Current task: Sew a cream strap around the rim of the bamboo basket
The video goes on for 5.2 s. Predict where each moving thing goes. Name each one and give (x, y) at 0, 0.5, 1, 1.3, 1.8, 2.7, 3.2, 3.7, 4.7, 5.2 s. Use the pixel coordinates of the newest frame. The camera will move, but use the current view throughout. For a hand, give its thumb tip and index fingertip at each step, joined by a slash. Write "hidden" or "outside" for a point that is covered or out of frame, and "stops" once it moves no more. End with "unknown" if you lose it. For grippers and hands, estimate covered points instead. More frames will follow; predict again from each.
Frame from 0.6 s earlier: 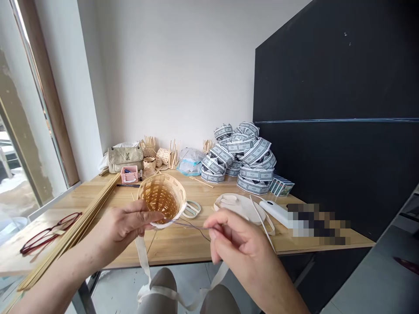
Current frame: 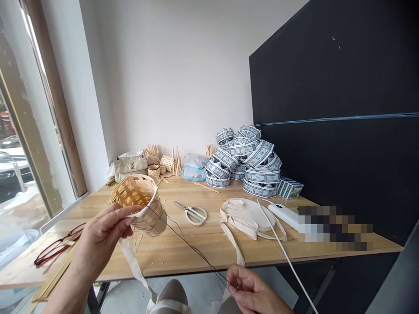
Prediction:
small woven bamboo basket: (141, 204) (122, 198) (132, 208) (142, 212) (149, 217) (133, 207) (129, 204) (149, 211) (164, 228) (166, 228)
long cream fabric strap: (131, 259) (109, 257) (116, 279) (126, 278) (131, 285) (128, 275) (122, 277) (129, 303) (144, 280) (145, 280)
needle with dark thread: (208, 264) (199, 257) (188, 247) (164, 218) (159, 228) hidden hidden (188, 291) (185, 250) (168, 250)
left hand: (131, 217)/(140, 209) (115, 207)/(123, 199) (130, 218)/(140, 212) (140, 225)/(150, 219) (147, 232)/(159, 226) (132, 223)/(144, 218) (130, 218)/(141, 214) (147, 224)/(153, 224) (155, 233)/(156, 231) (157, 235)/(158, 233)

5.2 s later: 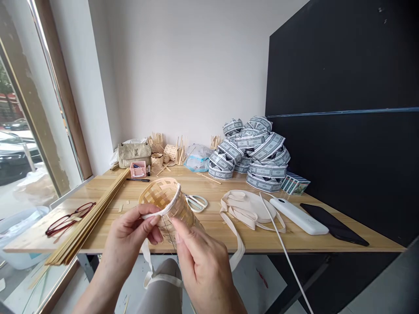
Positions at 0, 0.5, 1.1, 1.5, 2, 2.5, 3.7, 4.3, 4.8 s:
small woven bamboo basket: (168, 209) (169, 211) (155, 197) (168, 207) (171, 208) (174, 210) (174, 209) (136, 186) (119, 182)
long cream fabric strap: (146, 253) (149, 254) (151, 272) (172, 278) (172, 278) (171, 280) (149, 275) (121, 248) (107, 243)
needle with dark thread: (169, 229) (170, 230) (174, 225) (180, 232) (184, 239) (184, 242) (232, 218) (229, 249) (207, 254)
left hand: (159, 215)/(159, 214) (160, 216)/(162, 216) (159, 221)/(168, 219) (171, 230)/(177, 227) (173, 231)/(178, 227) (175, 235)/(185, 231) (166, 235)/(177, 234) (129, 208)/(139, 211) (114, 196)/(121, 198)
right hand: (183, 233)/(169, 218) (183, 233)/(171, 218) (187, 234)/(175, 237) (184, 229)/(176, 243) (190, 234)/(180, 238) (193, 237)/(177, 226) (219, 218)/(213, 231) (267, 248)/(267, 256) unknown

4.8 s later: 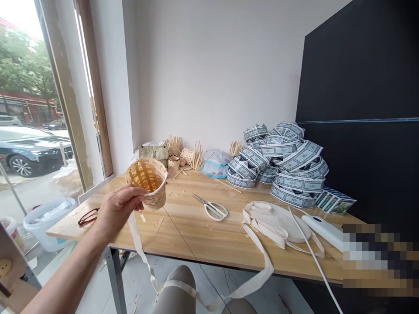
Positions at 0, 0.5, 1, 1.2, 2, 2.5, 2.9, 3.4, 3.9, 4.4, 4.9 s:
small woven bamboo basket: (148, 182) (176, 194) (196, 224) (204, 238) (204, 230) (198, 232) (198, 232) (205, 237) (204, 241) (201, 240) (200, 243)
long cream fabric strap: (137, 240) (155, 259) (172, 270) (174, 272) (182, 289) (194, 287) (192, 284) (178, 282) (167, 278) (165, 279) (163, 280)
needle with dark thread: (231, 266) (200, 267) (237, 248) (249, 236) (228, 273) (215, 267) (213, 266) (211, 255) (205, 250) (200, 247) (196, 254)
left hand: (143, 195)/(149, 198) (166, 211)/(176, 216) (188, 230)/(197, 235) (196, 234)/(200, 243) (186, 260)/(198, 267) (183, 265)/(192, 273) (182, 261)/(192, 271) (194, 256)/(206, 269) (195, 248)/(200, 265) (190, 251)/(191, 267) (183, 253)/(184, 276)

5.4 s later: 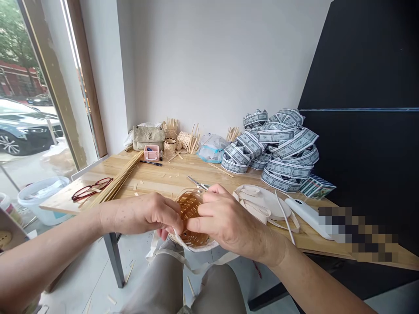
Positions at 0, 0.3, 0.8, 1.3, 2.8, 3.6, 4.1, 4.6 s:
small woven bamboo basket: (192, 219) (191, 217) (191, 222) (187, 219) (179, 191) (169, 169) (143, 150) (171, 168)
long cream fabric strap: (153, 247) (153, 248) (153, 249) (151, 250) (151, 235) (153, 205) (134, 195) (148, 213)
needle with dark thread: (185, 230) (185, 228) (183, 233) hidden hidden (226, 173) (222, 189) (216, 211)
left hand: (172, 228)/(175, 246) (177, 230)/(180, 246) (175, 229)/(176, 251) (177, 229)/(179, 246) (169, 205)/(168, 203) (154, 175)/(165, 173) (138, 157)/(140, 152) (166, 170)/(170, 167)
right hand: (189, 219)/(192, 230) (192, 215)/(193, 229) (192, 223)/(189, 236) (183, 225)/(188, 239) (177, 214)/(174, 207) (245, 168)/(246, 171) unknown

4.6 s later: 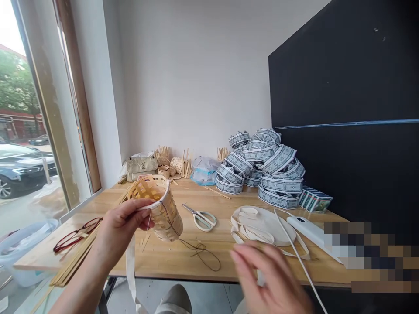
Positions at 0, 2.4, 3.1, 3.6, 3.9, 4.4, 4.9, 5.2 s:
small woven bamboo basket: (156, 207) (164, 215) (167, 224) (173, 229) (178, 234) (177, 234) (164, 221) (168, 225)
long cream fabric strap: (130, 264) (146, 299) (140, 295) (146, 293) (150, 296) (152, 295) outside (176, 313)
needle with dark thread: (203, 253) (160, 274) (171, 273) (173, 259) (176, 257) (176, 255) (183, 256) (187, 258)
left hand: (150, 210)/(155, 205) (162, 233)/(167, 233) (159, 232)/(157, 231) (169, 238)/(164, 240) (172, 239)/(168, 243) (172, 242)/(169, 244) (169, 250)/(178, 251) (172, 254)/(183, 255)
right hand: (228, 255)/(218, 253) (209, 294)/(207, 278) (174, 295)/outside (188, 255)/(178, 258) (189, 262)/(173, 243) (191, 266)/(173, 242) (193, 263)/(179, 270) (192, 265)/(180, 272)

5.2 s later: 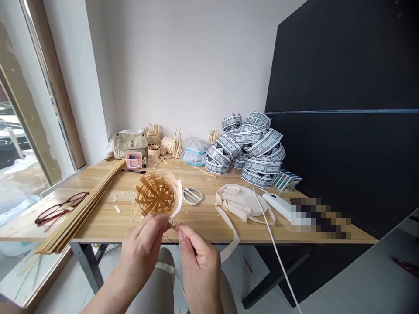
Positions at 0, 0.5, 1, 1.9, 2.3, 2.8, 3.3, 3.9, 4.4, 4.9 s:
small woven bamboo basket: (158, 196) (158, 196) (158, 197) (166, 204) (164, 204) (164, 202) (161, 199) (141, 179) (132, 171) (139, 177)
long cream fabric strap: (164, 267) (162, 267) (163, 267) (166, 266) (164, 266) (163, 269) (161, 269) (131, 243) (106, 236) (111, 242)
needle with dark thread: (175, 224) (173, 222) (173, 227) (175, 230) (174, 232) (173, 227) (166, 208) (147, 247) hidden hidden
left hand: (161, 222)/(172, 222) (159, 218)/(169, 219) (162, 220)/(168, 220) (164, 224)/(173, 225) (161, 225)/(172, 223) (164, 225)/(176, 222) (160, 218)/(171, 219) (139, 192)/(141, 191) (110, 166)/(107, 168) (129, 186)/(132, 188)
right hand: (180, 230)/(168, 236) (176, 228)/(164, 228) (173, 231)/(159, 227) (177, 226)/(165, 233) (177, 231)/(169, 236) (181, 228)/(171, 212) (175, 227)/(174, 203) (139, 286)/(131, 294) unknown

